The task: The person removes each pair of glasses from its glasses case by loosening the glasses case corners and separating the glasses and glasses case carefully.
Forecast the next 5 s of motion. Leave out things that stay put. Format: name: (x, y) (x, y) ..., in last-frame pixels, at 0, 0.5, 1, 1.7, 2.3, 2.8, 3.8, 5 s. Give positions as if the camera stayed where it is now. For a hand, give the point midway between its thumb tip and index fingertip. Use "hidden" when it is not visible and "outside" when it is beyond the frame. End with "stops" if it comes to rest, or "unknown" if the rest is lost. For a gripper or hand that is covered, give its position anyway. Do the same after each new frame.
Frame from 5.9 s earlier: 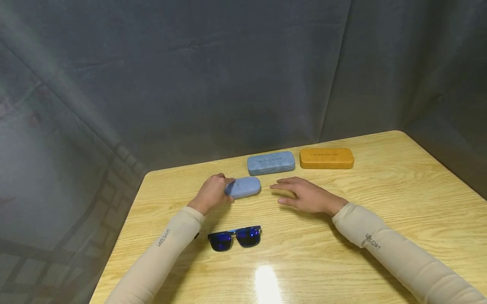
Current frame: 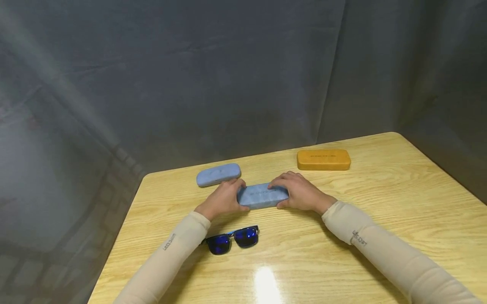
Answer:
right hand: (275, 200) (274, 200) (273, 203) (273, 202) (272, 200) (271, 197) (271, 190) (269, 178)

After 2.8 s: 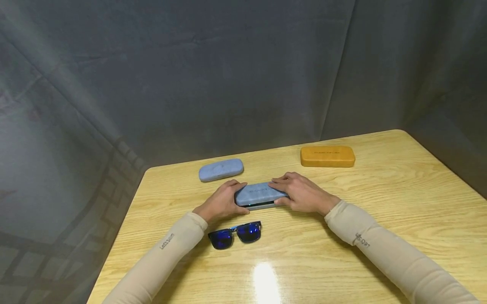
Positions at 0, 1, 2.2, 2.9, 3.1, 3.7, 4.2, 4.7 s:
right hand: (274, 194) (274, 187) (273, 174) (266, 187) (267, 190) stops

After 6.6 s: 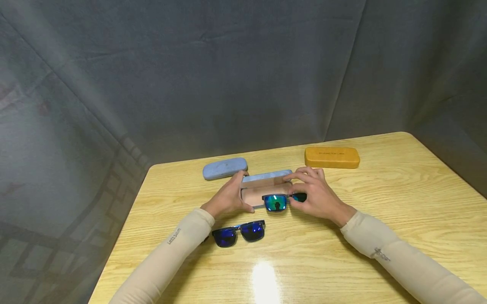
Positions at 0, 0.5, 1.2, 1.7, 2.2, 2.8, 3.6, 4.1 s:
green-lens sunglasses: (288, 201) (293, 208) (295, 216) (296, 221) stops
right hand: (293, 200) (297, 208) (300, 216) (300, 221) (300, 223) (299, 220) (297, 188) (289, 174)

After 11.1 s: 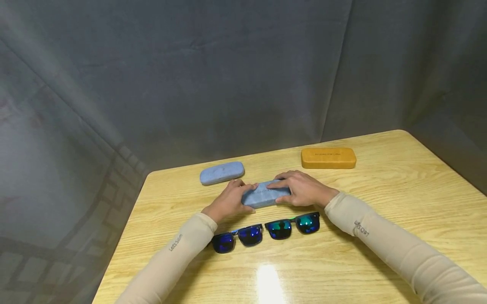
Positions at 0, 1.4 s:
rectangular gray-blue glasses case: (266, 194) (268, 182)
left hand: (259, 199) (259, 189)
right hand: (274, 195) (279, 185)

